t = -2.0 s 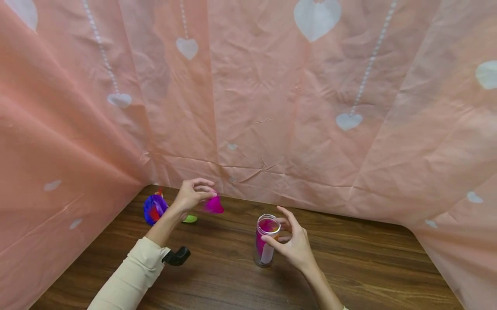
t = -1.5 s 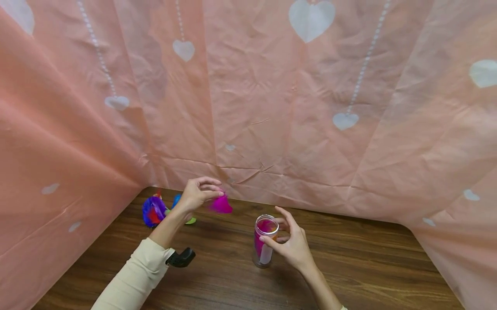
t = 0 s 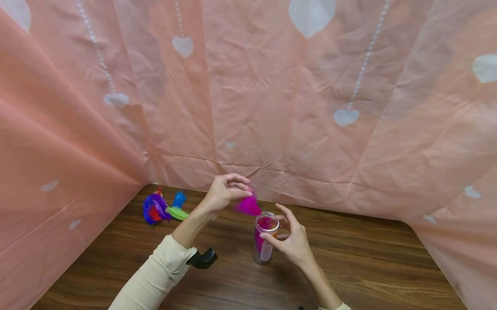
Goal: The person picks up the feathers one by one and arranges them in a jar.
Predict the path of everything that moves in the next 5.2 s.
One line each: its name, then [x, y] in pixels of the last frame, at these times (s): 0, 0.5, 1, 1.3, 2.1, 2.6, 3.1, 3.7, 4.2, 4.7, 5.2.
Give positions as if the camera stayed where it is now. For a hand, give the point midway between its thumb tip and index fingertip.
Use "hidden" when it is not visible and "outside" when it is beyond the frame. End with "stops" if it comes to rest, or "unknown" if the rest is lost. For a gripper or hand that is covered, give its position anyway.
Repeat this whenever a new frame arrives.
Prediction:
magenta feather: [249, 206] [260, 215] [266, 219] [268, 223] [268, 227] [266, 228] [266, 223] stops
left hand: [255, 189] [267, 199] [273, 206] [275, 212] [279, 218] [281, 220] [276, 211] [264, 205] [248, 202] [234, 203] [222, 204]

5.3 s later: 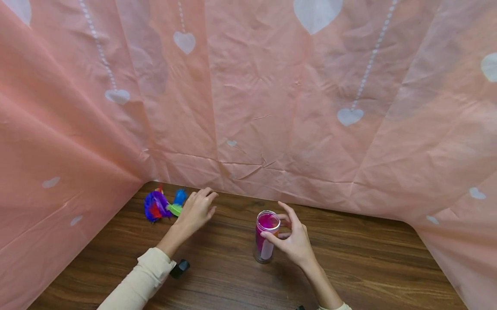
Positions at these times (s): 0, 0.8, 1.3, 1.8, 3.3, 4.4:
lime green feather: [176, 210] [176, 210] [176, 210] [176, 210] hidden [214, 201]
left hand: [221, 202] [209, 204] [205, 208] [199, 211] [191, 197] [206, 184]

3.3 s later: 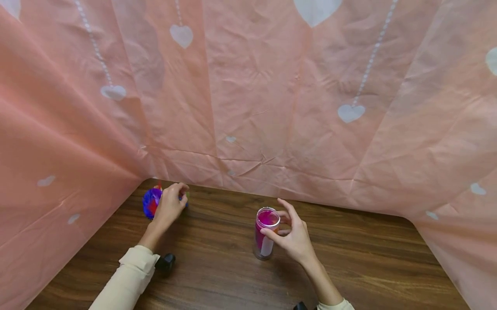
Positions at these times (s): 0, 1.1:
left hand: [190, 193] [205, 181]

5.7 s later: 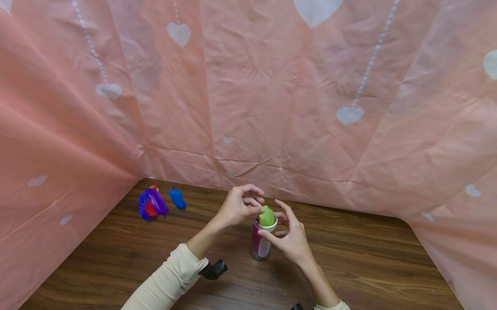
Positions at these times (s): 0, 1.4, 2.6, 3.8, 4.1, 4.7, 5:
left hand: [268, 204] [270, 208] [236, 205] [209, 202] [205, 202] [198, 201] [193, 200]

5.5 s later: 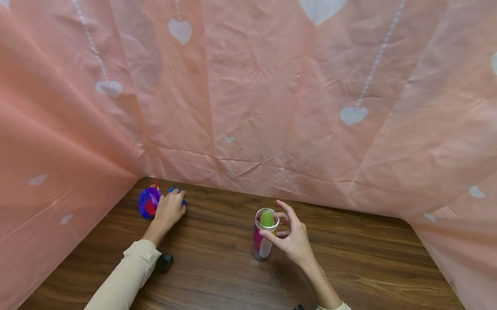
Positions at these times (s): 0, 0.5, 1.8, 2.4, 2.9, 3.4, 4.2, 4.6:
blue feather: [177, 194] [177, 194] [171, 190] [178, 190] [184, 190] [185, 192] [188, 195] [193, 197]
left hand: [188, 201] [190, 204] [189, 203] [185, 198] [186, 190] [184, 186] stops

